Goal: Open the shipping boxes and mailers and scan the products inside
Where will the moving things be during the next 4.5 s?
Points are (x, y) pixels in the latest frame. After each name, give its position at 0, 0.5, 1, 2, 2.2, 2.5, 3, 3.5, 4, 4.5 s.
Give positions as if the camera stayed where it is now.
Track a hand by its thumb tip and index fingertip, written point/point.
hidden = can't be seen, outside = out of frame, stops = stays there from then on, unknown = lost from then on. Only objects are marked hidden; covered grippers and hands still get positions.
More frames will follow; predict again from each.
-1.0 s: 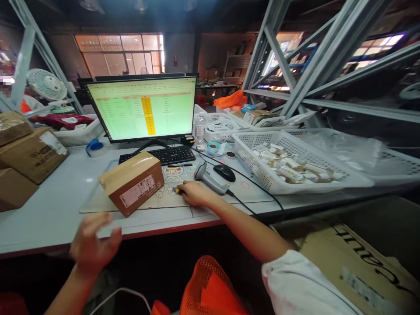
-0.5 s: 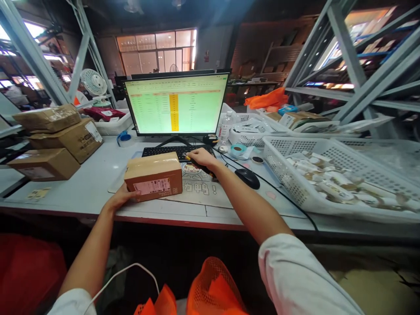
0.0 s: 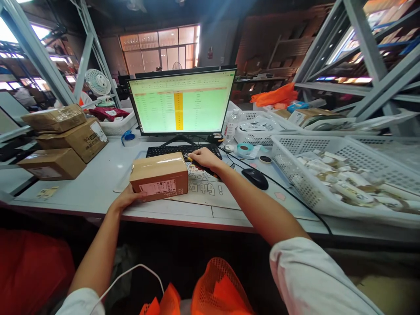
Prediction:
brown cardboard shipping box: (159, 177) (162, 178) (147, 175) (146, 180) (133, 177) (152, 185) (144, 190) (146, 187) (145, 183) (146, 181)
black and yellow utility knife: (199, 165) (209, 181) (196, 174) (182, 199) (182, 184) (171, 170) (153, 179) (194, 171) (202, 187) (202, 187)
left hand: (148, 193)/(147, 180) (149, 192)/(145, 175) (149, 188)/(142, 161) (151, 196)/(147, 170) (139, 196)/(119, 167) (145, 210)/(125, 175) (141, 215)/(125, 179) (122, 208)/(114, 179) (152, 186)/(144, 175) (152, 186)/(146, 180)
right hand: (188, 155)/(193, 163) (191, 169)/(200, 178) (188, 169)/(187, 168) (176, 193)/(176, 191) (182, 186)/(177, 182) (177, 172)/(168, 173) (164, 180)/(154, 180) (197, 173)/(194, 174) (178, 167)/(175, 161) (147, 157)/(152, 156)

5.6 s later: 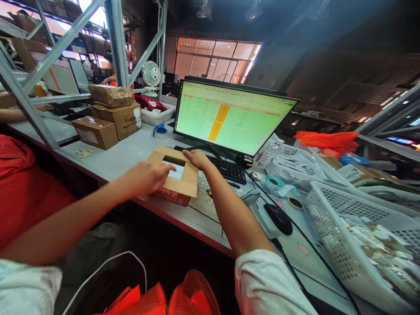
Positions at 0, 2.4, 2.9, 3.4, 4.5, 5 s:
light blue product box: (174, 171) hidden hidden (185, 170) (194, 197) (196, 198)
grey handheld barcode scanner: (261, 215) (261, 215) (261, 215) (261, 215) (202, 162) (237, 174)

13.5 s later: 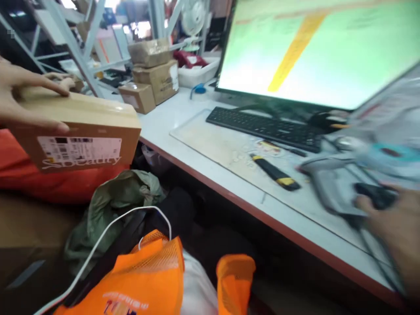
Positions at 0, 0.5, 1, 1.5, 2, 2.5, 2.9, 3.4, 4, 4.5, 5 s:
black and yellow utility knife: (274, 172) (274, 172) (274, 172) (274, 172) (274, 172) (274, 172) (274, 172) (264, 160) (277, 133) (277, 136) (308, 166)
grey handheld barcode scanner: (331, 186) (331, 186) (312, 167) (239, 178) (327, 160) (319, 166) stops
brown cardboard shipping box: (140, 169) (225, 132) (221, 135) (224, 130) (221, 130) (219, 133) (220, 132) (221, 132) (219, 137) (218, 137) (213, 132)

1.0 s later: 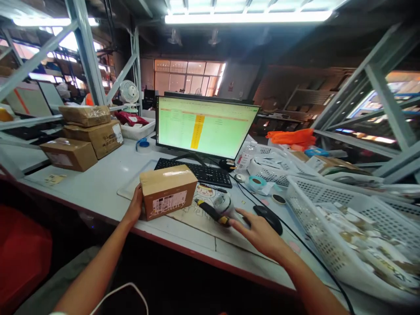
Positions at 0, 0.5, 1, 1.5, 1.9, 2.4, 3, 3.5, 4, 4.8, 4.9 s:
black and yellow utility knife: (211, 212) (211, 212) (211, 212) (211, 212) (211, 212) (203, 201) (205, 184) (206, 190) (228, 208) (228, 194) (225, 192)
grey handheld barcode scanner: (230, 210) (191, 252) (234, 205) (232, 219) stops
left hand: (140, 187)/(145, 179) (139, 186)/(143, 179) (158, 206)/(139, 178) (155, 205)/(140, 178) (155, 205)/(141, 178) (157, 207)/(142, 178) (152, 213)/(153, 194) (152, 211)/(149, 190) (177, 246)/(157, 216) (167, 207)/(138, 181) (158, 202)/(148, 174)
right hand: (230, 219)/(231, 209) (204, 268)/(195, 241) (235, 212)/(243, 204) (217, 180)/(217, 175) (204, 174)/(211, 178) (199, 203)/(202, 199) (200, 173)/(202, 179) (201, 181)/(205, 190) (221, 197)/(223, 206) (216, 181)/(218, 193) (213, 179)/(215, 190)

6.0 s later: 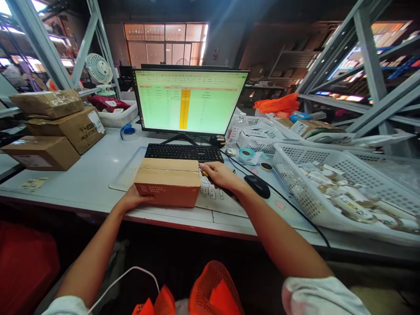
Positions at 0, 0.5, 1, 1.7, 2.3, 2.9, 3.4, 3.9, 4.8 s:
black and yellow utility knife: (210, 177) (210, 170) (164, 147) (171, 152) (241, 187) (198, 191) stops
brown cardboard shipping box: (168, 182) (171, 183) (170, 189) (169, 189) (152, 182) (156, 181) (156, 176) (158, 181) (154, 180)
left hand: (156, 198)/(153, 184) (154, 198)/(151, 179) (153, 200)/(152, 177) (152, 199)/(149, 172) (133, 185)/(124, 161) (161, 184)/(154, 176) (162, 184)/(155, 179) (158, 182)/(155, 168) (146, 170)/(143, 178)
right hand: (200, 165)/(204, 176) (203, 167)/(213, 178) (137, 167)/(146, 164) (146, 168)/(155, 166) (208, 187)/(215, 190) (174, 162)/(174, 159) (161, 146)/(174, 154) (164, 151)/(173, 159) (169, 172)/(160, 178)

